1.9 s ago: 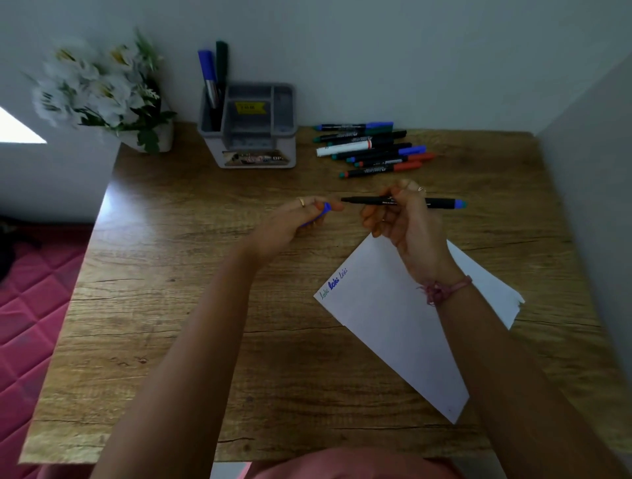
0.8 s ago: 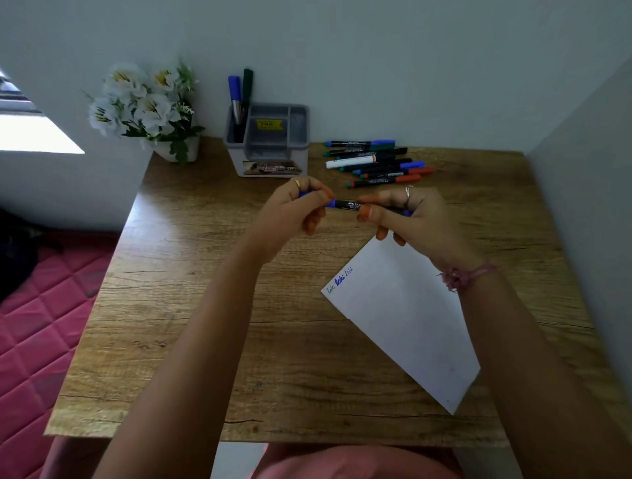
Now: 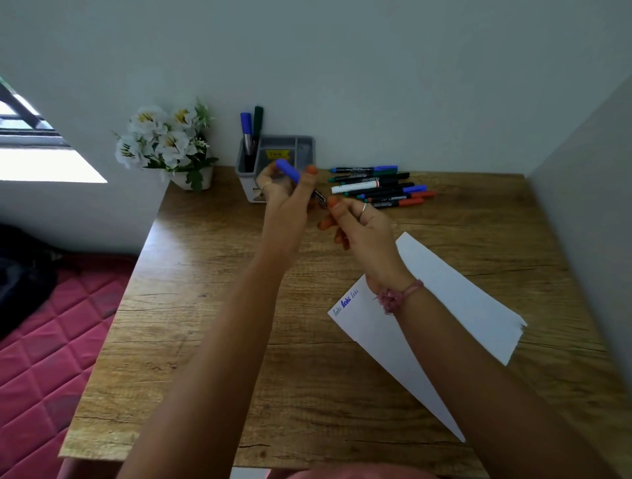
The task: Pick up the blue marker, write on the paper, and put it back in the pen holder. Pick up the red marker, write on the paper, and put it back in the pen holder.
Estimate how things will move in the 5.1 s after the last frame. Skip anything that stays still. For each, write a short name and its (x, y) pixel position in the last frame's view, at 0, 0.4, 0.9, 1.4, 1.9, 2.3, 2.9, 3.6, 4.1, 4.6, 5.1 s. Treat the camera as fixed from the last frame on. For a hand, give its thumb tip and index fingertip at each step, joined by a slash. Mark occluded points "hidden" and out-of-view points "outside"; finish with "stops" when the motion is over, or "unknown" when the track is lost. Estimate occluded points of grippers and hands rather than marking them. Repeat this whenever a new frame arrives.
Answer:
black marker with blue cap: (314, 193) (231, 132) (248, 144) (251, 143) stops
black marker with red cap: (391, 203) (391, 203) (391, 203) (391, 203) (391, 203) (386, 224) (387, 227) (398, 225) (412, 255) (407, 271) (406, 271)
left hand: (310, 167)/(292, 160) (227, 118)/(209, 113) (248, 130)/(236, 124) (280, 118)/(270, 110) (358, 210)/(355, 196) (360, 216)/(357, 212) (372, 226)/(367, 220) (377, 228)/(369, 238) (347, 260)/(341, 249) (366, 273)/(350, 257) (368, 275)/(350, 258)
right hand: (334, 200)/(322, 208) (348, 251)/(352, 237) (353, 265)/(355, 255) (354, 264)/(356, 256) (377, 244)/(373, 234) (399, 219)/(402, 193) (394, 225)/(387, 213) (394, 208)/(376, 222) (388, 266)/(386, 259) (376, 281)/(367, 280) (370, 283)/(368, 279)

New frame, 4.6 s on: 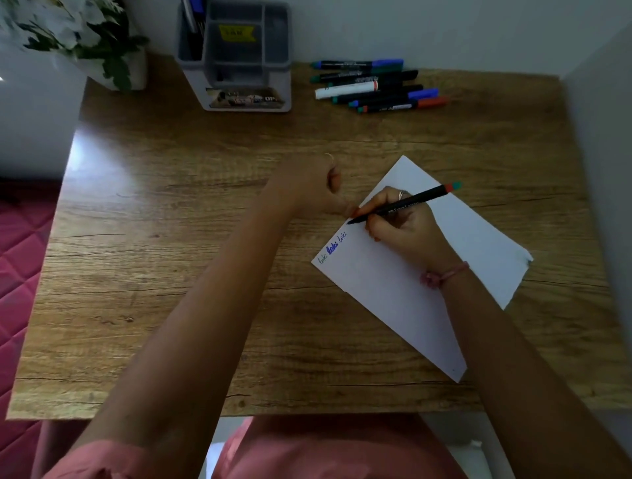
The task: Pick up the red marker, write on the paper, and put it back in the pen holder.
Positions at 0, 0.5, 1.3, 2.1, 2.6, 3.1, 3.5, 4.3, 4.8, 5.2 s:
black marker with red cap: (407, 202) (406, 203) (402, 205) (405, 205) (406, 202) (408, 202) (419, 194) (417, 145) (365, 155) (342, 154)
left hand: (358, 206)/(339, 186) (361, 208)/(338, 187) (362, 208)/(337, 187) (361, 209)/(339, 186) (361, 209)/(339, 186) (362, 209)/(337, 186) (360, 209)/(337, 185) (334, 166)/(350, 144) (327, 152)/(332, 151) (328, 123)/(313, 137)
right hand: (370, 216)/(359, 215) (363, 219)/(361, 215) (357, 218)/(357, 215) (361, 217)/(359, 212) (362, 211)/(360, 209) (362, 212)/(359, 207) (373, 205)/(368, 202) (400, 132)/(395, 143) (360, 156)/(354, 141) (347, 156)/(339, 165)

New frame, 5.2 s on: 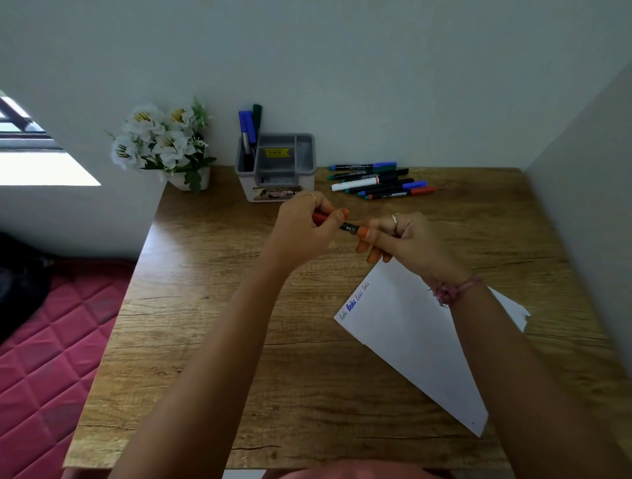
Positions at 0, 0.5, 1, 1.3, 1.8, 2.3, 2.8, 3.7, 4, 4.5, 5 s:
black marker with red cap: (355, 230) (325, 198) (229, 112) (243, 133) (246, 142) stops
black marker with red cap: (400, 194) (400, 194) (400, 194) (400, 194) (400, 194) (400, 194) (400, 194) (407, 208) (411, 220) (422, 234) (419, 266)
left hand: (344, 210)/(334, 219) (315, 183)/(302, 174) (227, 93)/(218, 89) (244, 117)/(235, 114) (251, 133)/(236, 125) (308, 121)/(298, 111) (375, 193)/(372, 185) (395, 216)/(389, 189) (390, 222)/(380, 239) (386, 236)/(365, 256) (371, 254)/(349, 240)
right hand: (360, 231)/(353, 237) (337, 205)/(326, 203) (365, 252)/(365, 242) (362, 256)/(363, 243) (362, 254)/(362, 242) (361, 255)/(361, 243) (388, 237)/(381, 230) (390, 188)/(389, 207) (391, 204)/(383, 216) (401, 229)/(375, 233) (387, 273)/(382, 271)

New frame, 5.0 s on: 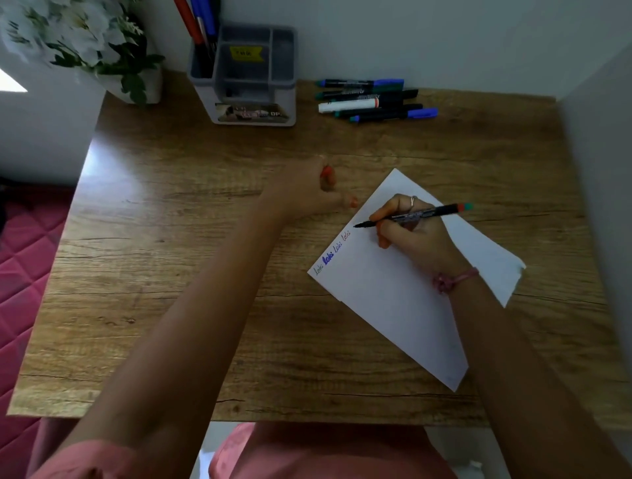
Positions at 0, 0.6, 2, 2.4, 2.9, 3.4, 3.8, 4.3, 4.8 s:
black marker with red cap: (415, 215) (413, 201) (407, 207) (409, 206) (411, 206) (412, 204) (426, 187) (413, 185) (402, 184)
left hand: (359, 198)/(335, 179) (360, 206)/(337, 184) (364, 210)/(344, 184) (364, 209)/(343, 184) (365, 211)/(342, 182) (366, 211)/(342, 183) (363, 206)/(341, 182) (328, 172)/(342, 172) (322, 183)/(328, 177)
right hand: (376, 222)/(370, 220) (366, 216)/(358, 209) (362, 214)/(359, 209) (363, 211)/(359, 211) (365, 212)/(362, 213) (365, 211)/(363, 212) (381, 197)/(380, 197) (398, 170)/(369, 178) (389, 179)/(392, 185)

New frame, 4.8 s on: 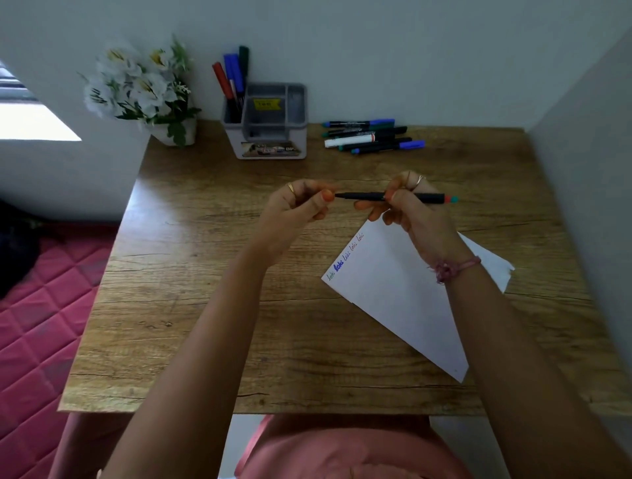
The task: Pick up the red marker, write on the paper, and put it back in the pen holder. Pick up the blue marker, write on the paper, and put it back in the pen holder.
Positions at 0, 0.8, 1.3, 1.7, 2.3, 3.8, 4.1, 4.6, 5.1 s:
black marker with red cap: (397, 198) (351, 172) (318, 162) (249, 102) (222, 77) (238, 95) stops
black marker with blue cap and teal end: (389, 147) (389, 147) (389, 147) (389, 147) (389, 147) (389, 147) (386, 151) (414, 170) (420, 183)
left hand: (333, 196)/(337, 192) (319, 153)/(322, 161) (313, 132)/(309, 112) (247, 80)/(238, 74) (228, 55)/(214, 52) (364, 146)/(358, 135) (369, 152)/(366, 143) (389, 195)/(386, 159) (396, 184)/(385, 193)
right hand: (385, 191)/(388, 195) (346, 175)/(354, 164) (329, 164)/(320, 176) (314, 169)/(325, 159) (333, 204)/(342, 191) (398, 188)/(391, 180) (407, 170)/(408, 151) (407, 150)/(395, 165) (412, 164)/(384, 172)

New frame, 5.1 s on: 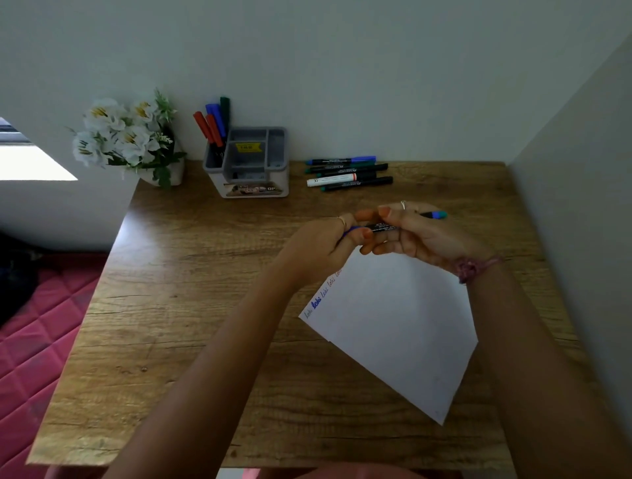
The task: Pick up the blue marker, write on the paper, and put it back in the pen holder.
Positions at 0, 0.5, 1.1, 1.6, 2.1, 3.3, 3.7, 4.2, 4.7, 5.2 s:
black marker with blue cap and teal end: (393, 225) (405, 241) (391, 252) (385, 250) (383, 251) (387, 248) (389, 246) (396, 235) (380, 216) (336, 238)
left hand: (367, 229)/(358, 236) (329, 233)/(311, 232) (343, 255)/(325, 232) (348, 250)/(325, 227) (350, 250)/(327, 228) (350, 250)/(327, 226) (349, 250)/(327, 221) (348, 247)/(328, 225) (311, 235)/(320, 238) (294, 253)/(303, 252)
right hand: (379, 211)/(355, 217) (374, 243)/(366, 234) (356, 265)/(349, 257) (350, 262)/(347, 260) (348, 261)/(344, 257) (351, 257)/(348, 258) (353, 255)/(350, 255) (361, 245)/(358, 242) (361, 210)/(347, 212) (322, 237)/(326, 237)

